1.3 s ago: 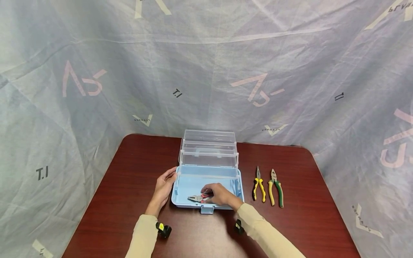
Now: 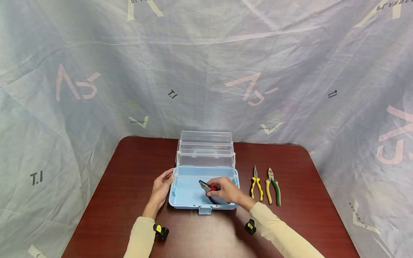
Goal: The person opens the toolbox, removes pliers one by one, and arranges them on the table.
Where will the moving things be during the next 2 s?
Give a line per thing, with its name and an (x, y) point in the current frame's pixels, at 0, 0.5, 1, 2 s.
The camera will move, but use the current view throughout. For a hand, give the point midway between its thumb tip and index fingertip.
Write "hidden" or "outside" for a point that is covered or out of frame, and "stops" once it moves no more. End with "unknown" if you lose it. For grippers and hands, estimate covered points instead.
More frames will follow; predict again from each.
red and black handled pliers: (212, 189) (222, 183) (237, 175) (282, 180)
right hand: (206, 193) (218, 180) (237, 170) (285, 172)

